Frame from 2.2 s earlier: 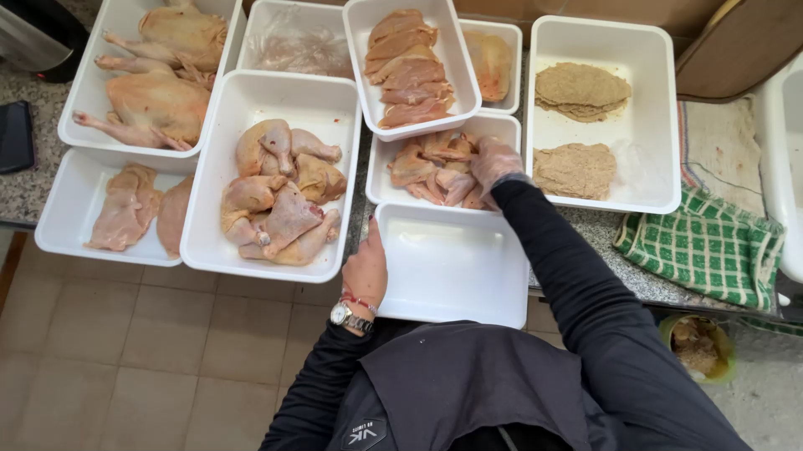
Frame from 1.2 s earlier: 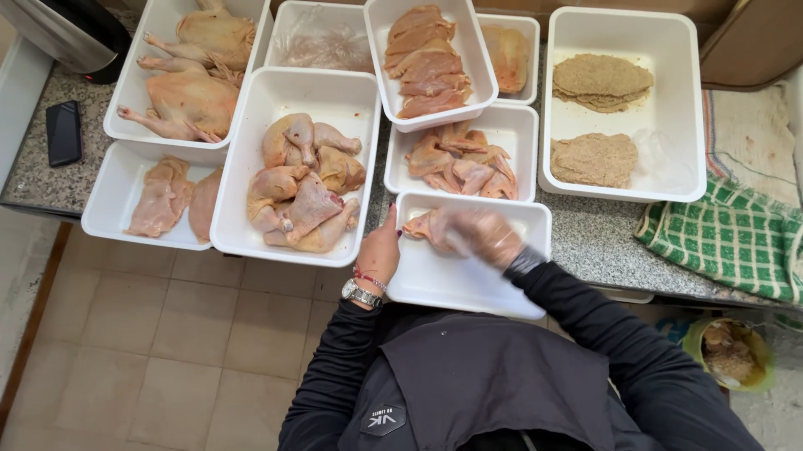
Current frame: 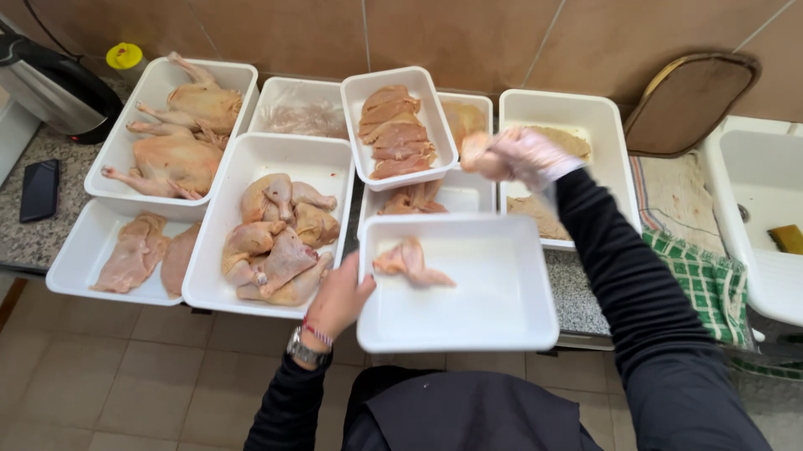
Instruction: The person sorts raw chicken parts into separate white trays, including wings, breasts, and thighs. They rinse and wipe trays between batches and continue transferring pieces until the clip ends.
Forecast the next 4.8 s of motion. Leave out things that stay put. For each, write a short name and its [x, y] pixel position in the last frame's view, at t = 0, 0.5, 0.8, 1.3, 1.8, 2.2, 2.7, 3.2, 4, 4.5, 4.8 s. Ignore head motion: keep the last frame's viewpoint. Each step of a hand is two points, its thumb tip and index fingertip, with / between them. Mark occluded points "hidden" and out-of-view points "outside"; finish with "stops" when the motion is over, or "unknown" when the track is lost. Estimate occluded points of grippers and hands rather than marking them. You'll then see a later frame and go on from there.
white plastic tray: [457, 283] [444, 213] [428, 207] [354, 174] [357, 188] [381, 180] [372, 176] [372, 187] [375, 190] [373, 195] [347, 170]
raw chicken wing: [408, 262] [393, 203] [383, 199] [307, 185] [310, 199] [340, 184] [325, 185] [325, 194] [327, 194] [329, 198] [302, 186]
pair of raw chicken wings: [483, 155] [437, 196] [432, 188] [363, 162] [362, 178] [382, 169] [379, 170] [379, 179] [381, 181] [378, 184] [350, 164]
raw chicken wing: hidden hidden hidden hidden [426, 241] [416, 165] [345, 221] [346, 231] [348, 231] [351, 234] [328, 220]
raw chicken wing: hidden hidden hidden [463, 249] [463, 249] [463, 249] [463, 249] [466, 265] [463, 245] [400, 164] [371, 137]
left hand: [374, 275]/[367, 259] [366, 228]/[355, 208] [354, 222]/[341, 203] [275, 221]/[257, 203] [287, 234]/[266, 219] [316, 213]/[303, 202] [303, 216]/[289, 203] [305, 227]/[288, 213] [310, 227]/[291, 214] [307, 231]/[291, 219] [281, 226]/[261, 212]
right hand: [487, 145]/[499, 157] [452, 202]/[448, 188] [465, 191]/[459, 183] [477, 213]/[479, 200] [423, 216]/[417, 218] [425, 168]/[416, 178] [476, 186]/[479, 178] [471, 260]/[464, 255] [466, 250]/[468, 245] [426, 151]/[427, 158] [466, 205]/[471, 204]

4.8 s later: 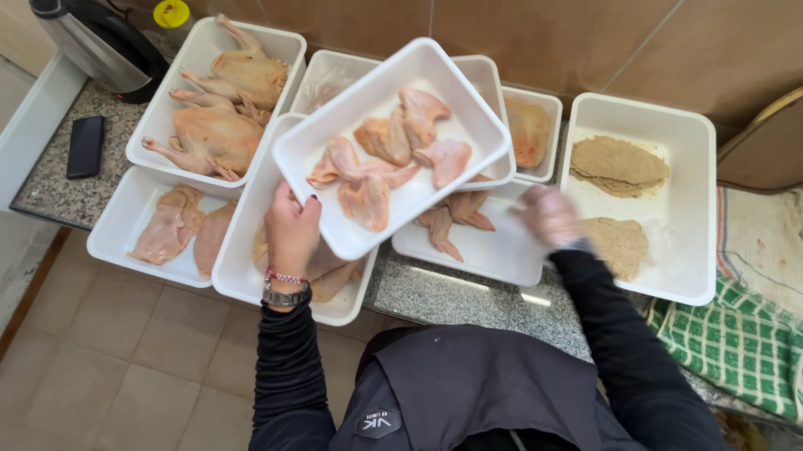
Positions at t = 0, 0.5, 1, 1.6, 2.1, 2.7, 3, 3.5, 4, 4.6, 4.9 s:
white plastic tray: [391, 148] [397, 168] [437, 167] [416, 158] [389, 171] [422, 174] [430, 178] [391, 137] [404, 163] [395, 187] [362, 207]
raw chicken wing: [341, 162] [345, 175] [390, 164] [362, 165] [334, 179] [375, 171] [371, 183] [320, 162] [333, 179] hidden hidden
pair of raw chicken wings: [395, 142] [398, 158] [439, 153] [406, 144] [376, 156] [416, 157] [429, 158] [376, 123] [387, 145] [389, 166] [339, 196]
raw chicken wing: [365, 200] [369, 214] [408, 208] [382, 206] [358, 219] [394, 214] [402, 222] [361, 193] [372, 214] [371, 234] [342, 270]
raw chicken wing: [423, 113] [425, 134] [480, 136] [450, 125] [419, 137] [456, 135] [444, 124] [422, 104] [430, 135] hidden hidden
raw chicken wing: [469, 209] [472, 222] [507, 167] [426, 188] [400, 199] [437, 201] [445, 208] [403, 171] [410, 192] [412, 211] [379, 236]
raw chicken wing: hidden hidden hidden hidden [467, 221] [484, 153] [404, 167] [348, 138] [360, 158] [357, 178] [310, 216]
raw chicken wing: [439, 231] [439, 231] [439, 231] [439, 231] [439, 231] [439, 231] [439, 231] [435, 228] [463, 235] [403, 178] [376, 182]
left hand: [315, 203]/[296, 184] [322, 212]/[300, 194] [363, 198]/[354, 180] [337, 201]/[320, 182] [312, 216]/[289, 197] [348, 206]/[338, 187] [357, 206]/[340, 185] [312, 193]/[290, 173] [330, 206]/[311, 185] [319, 230]/[303, 210] [286, 281]/[270, 266]
right hand: [518, 201]/[524, 199] [483, 201]/[477, 202] [531, 177]/[529, 179] [569, 153]/[578, 161] [446, 210]/[455, 215] [515, 181]/[512, 158] [451, 154]/[453, 137] [445, 213]/[461, 196] [469, 238]/[484, 204] [435, 144]/[433, 120] [434, 174]/[426, 127]

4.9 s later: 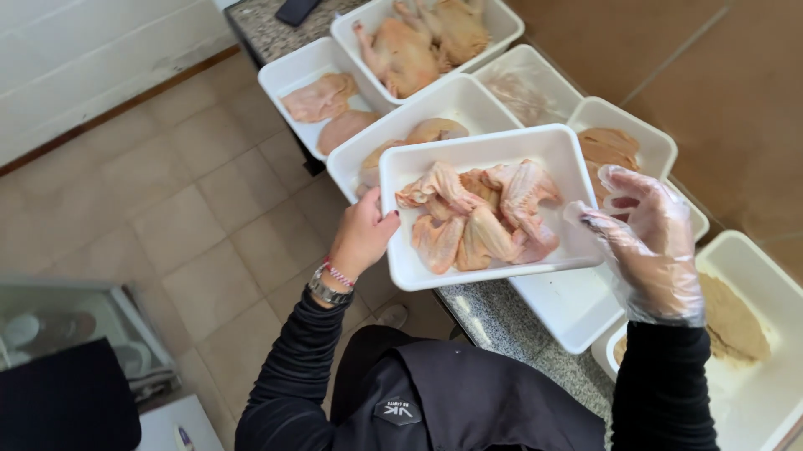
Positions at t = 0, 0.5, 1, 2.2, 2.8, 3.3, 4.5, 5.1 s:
white plastic tray: [489, 207] [492, 242] [505, 253] [494, 227] [489, 211] [524, 214] [335, 156] [252, 107]
white tray of chicken fillets: [615, 150] [615, 150] [615, 150] [634, 215] [658, 220] stops
pair of raw chicken wings: [479, 185] [481, 217] [496, 228] [497, 204] [491, 188] [518, 193] [330, 141] [254, 93]
raw chicken wing: [437, 242] [443, 276] [454, 281] [450, 252] [448, 237] [472, 237] [290, 190] [211, 128]
raw chicken wing: [486, 238] [493, 274] [505, 283] [495, 260] [493, 242] [519, 243] [331, 180] [248, 121]
raw chicken wing: [445, 184] [449, 217] [465, 226] [465, 198] [459, 182] [486, 184] [295, 141] [219, 86]
raw chicken wing: [527, 195] [534, 228] [549, 240] [550, 216] [543, 200] [568, 203] [360, 134] [275, 83]
left hand: [393, 217]/[388, 198] [395, 255]/[386, 228] [407, 256]/[401, 228] [407, 219]/[403, 193] [407, 207]/[399, 181] [435, 206]/[428, 180] [247, 179]/[249, 159] [177, 115]/[173, 104]
right hand: [583, 223]/[607, 182] [633, 267]/[661, 239] [707, 321]/[717, 315] [605, 265]/[607, 264] [746, 254]/[751, 264] [545, 352]/[570, 333] [483, 168]/[481, 164] [344, 83]/[345, 86]

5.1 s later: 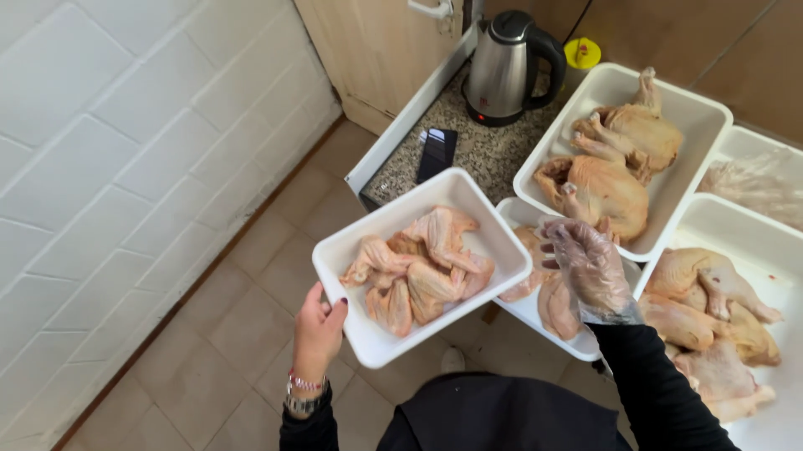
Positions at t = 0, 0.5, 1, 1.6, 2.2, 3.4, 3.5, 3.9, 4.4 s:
white plastic tray: [422, 267] [412, 194] [422, 183] [425, 175] [437, 152] [437, 152] [437, 152] hidden hidden
raw chicken wing: [390, 307] [393, 229] [409, 215] [415, 203] [419, 188] hidden hidden hidden hidden
raw chicken wing: [430, 288] [424, 210] [434, 197] [437, 182] [440, 166] hidden hidden hidden hidden
raw chicken wing: [378, 256] [376, 193] [392, 182] [393, 174] [396, 162] hidden hidden hidden hidden
raw chicken wing: [447, 237] [428, 165] [435, 154] [431, 139] [431, 127] hidden hidden hidden hidden
left hand: [343, 302]/[321, 284] [361, 233]/[340, 224] [380, 222]/[363, 219] [389, 231]/[386, 232] [390, 248]/[380, 249] [792, 369]/[737, 326] outside/[749, 322] outside outside
right hand: [556, 227]/[548, 227] [523, 222]/[521, 225] [460, 197]/[475, 182] [468, 178]/[467, 175] [475, 188]/[474, 178] outside outside outside outside

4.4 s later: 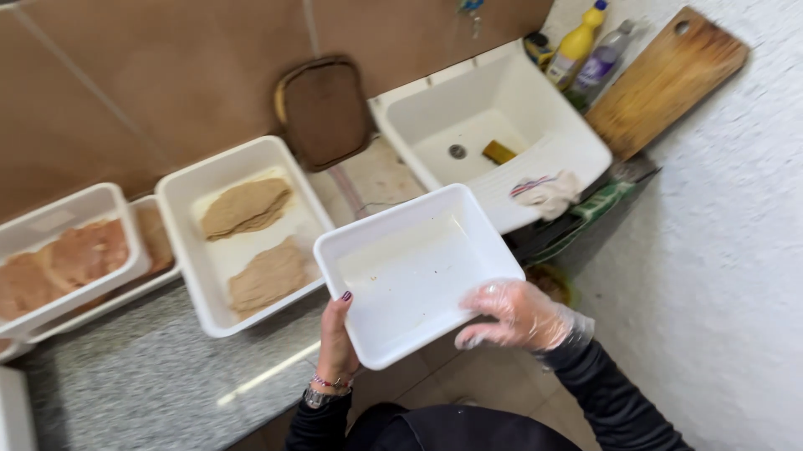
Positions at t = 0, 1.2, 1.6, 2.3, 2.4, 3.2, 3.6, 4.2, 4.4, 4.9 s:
white plastic tray: [418, 273] [473, 99] [497, 81] [470, 95] [475, 92] [468, 96] [469, 97] [491, 86] [489, 86] [527, 78]
white cloth with red and blue stripes: [547, 194] [547, 194] [547, 194] [547, 194] [547, 194] [547, 194] [547, 194] [535, 195] [542, 191] [492, 103]
blue tap handle: [470, 6] outside outside outside outside outside [474, 8] outside stops
left hand: [348, 302]/[354, 283] [411, 131]/[409, 142] [434, 111]/[434, 122] [424, 127]/[398, 145] [429, 126]/[404, 142] [422, 128]/[398, 145] [424, 139]/[420, 143] [454, 127]/[456, 103] [449, 132]/[448, 109] [486, 106]/[446, 93]
right hand: [460, 344]/[464, 308] [472, 31]/[471, 24] [466, 18]/[471, 30] [488, 17]/[489, 9] [490, 20]/[492, 10] [484, 15]/[481, 23] [465, 13]/[468, 27] [539, 215]/[519, 205] [532, 183]/[521, 194] [486, 96]/[465, 90]

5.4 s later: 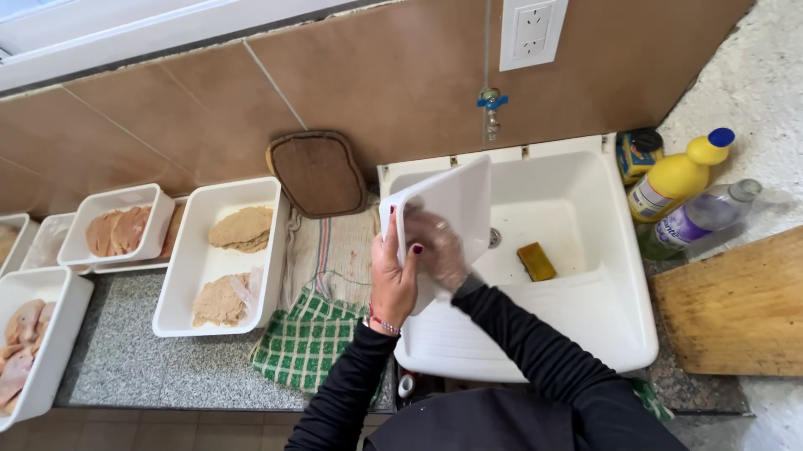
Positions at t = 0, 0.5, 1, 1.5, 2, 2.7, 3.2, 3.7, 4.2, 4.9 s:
white plastic tray: [442, 219] [433, 215] [436, 209] [441, 216] [459, 237] [434, 232] [444, 230] [464, 221] [450, 246] [444, 197]
white cloth with red and blue stripes: [420, 232] [415, 248] [431, 264] [449, 251] [453, 197] [482, 247] [482, 215] [439, 294] [491, 247] [435, 268]
left hand: [420, 246]/[396, 210] [404, 232]/[379, 197] [422, 228]/[401, 192] [414, 229]/[393, 194] [438, 251]/[420, 214] [419, 244]/[398, 208] [437, 241]/[418, 209] [428, 209]/[407, 181] [440, 233]/[431, 218] [397, 200]/[417, 206]
right hand: [410, 232]/[406, 218] [407, 240]/[400, 229] [407, 260]/[403, 254] [437, 252]/[428, 241] [427, 199]/[424, 184] [491, 223]/[517, 215] [487, 227]/[473, 205] [420, 267]/[417, 278] [474, 266]/[474, 237] [455, 269]/[422, 255]

